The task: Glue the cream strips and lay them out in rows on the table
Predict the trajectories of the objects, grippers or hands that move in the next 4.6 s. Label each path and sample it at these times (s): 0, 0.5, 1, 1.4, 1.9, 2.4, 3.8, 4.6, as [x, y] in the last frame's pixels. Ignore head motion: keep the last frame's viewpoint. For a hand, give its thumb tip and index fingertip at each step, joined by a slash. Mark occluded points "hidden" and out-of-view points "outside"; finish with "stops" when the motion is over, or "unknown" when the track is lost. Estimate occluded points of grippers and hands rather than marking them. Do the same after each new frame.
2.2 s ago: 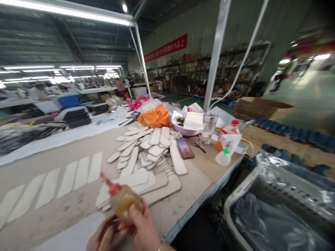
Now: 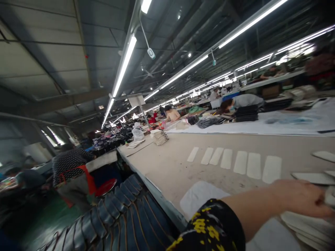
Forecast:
cream strip: [329, 197] [304, 234] outside outside outside outside outside outside

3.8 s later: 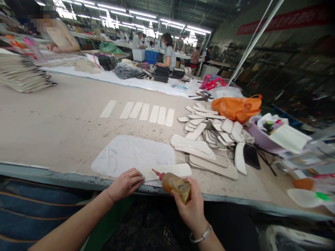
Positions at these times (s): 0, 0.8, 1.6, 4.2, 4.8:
glue bottle with red nozzle: [175, 185] [186, 192] [178, 189] hidden [206, 184]
cream strip: [165, 171] [166, 171] [165, 171] [90, 114] hidden
left hand: [141, 182]/[145, 181] [142, 181]/[145, 180] [143, 181]/[146, 180] [88, 123]/[88, 126] unknown
right hand: [178, 190]/[185, 180] [187, 196]/[194, 186] [181, 196]/[189, 186] unknown

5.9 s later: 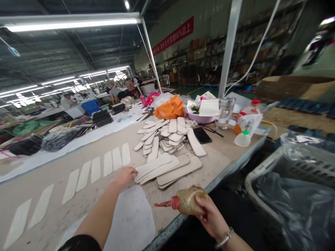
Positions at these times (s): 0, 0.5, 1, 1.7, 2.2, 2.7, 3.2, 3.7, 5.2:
glue bottle with red nozzle: [190, 201] [189, 203] [170, 220] outside [160, 224] [174, 210] [140, 250] outside [161, 229]
cream strip: [153, 165] [150, 167] [133, 228] [131, 229] [129, 236] [131, 233] [129, 234] [130, 232] [132, 232]
left hand: [135, 174]/[137, 175] [129, 177]/[130, 178] outside outside outside outside outside outside outside
right hand: [197, 198]/[194, 190] [194, 199]/[192, 190] [172, 220]/[175, 204] outside [164, 228]/[165, 214] [176, 214]/[181, 200] outside/[146, 232] outside/[131, 249] [165, 234]/[166, 218]

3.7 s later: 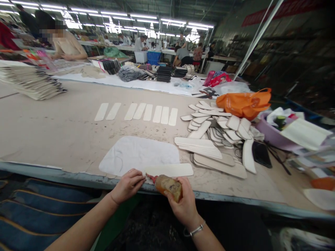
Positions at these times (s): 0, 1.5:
glue bottle with red nozzle: [169, 187] [199, 189]
right hand: [169, 191]/[175, 181] [200, 194]/[207, 186]

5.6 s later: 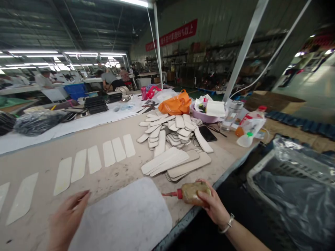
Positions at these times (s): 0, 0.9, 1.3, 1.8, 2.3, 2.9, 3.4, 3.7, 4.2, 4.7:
glue bottle with red nozzle: [195, 194] [210, 193] [204, 203] [172, 228] [160, 250] [191, 201] [173, 234] [162, 250] [179, 238] [198, 202]
cream strip: [160, 160] [168, 157] [161, 201] [153, 224] stops
left hand: [101, 190]/[101, 189] [146, 165]/[147, 167] [134, 231]/[133, 227] outside outside outside outside outside outside outside
right hand: [200, 192]/[198, 183] [218, 189]/[209, 181] [211, 202]/[205, 189] [176, 233]/[178, 210] outside/[163, 235] [193, 205]/[196, 193] [177, 240]/[178, 219] outside/[166, 235] [183, 243]/[182, 223] [199, 207]/[202, 193]

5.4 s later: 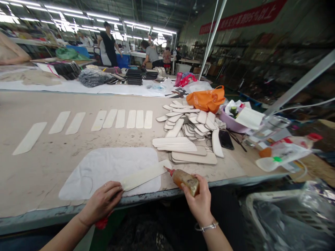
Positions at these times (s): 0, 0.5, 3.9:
cream strip: [145, 175] [145, 175] outside
left hand: [120, 193]/[123, 190] [121, 193]/[123, 190] outside

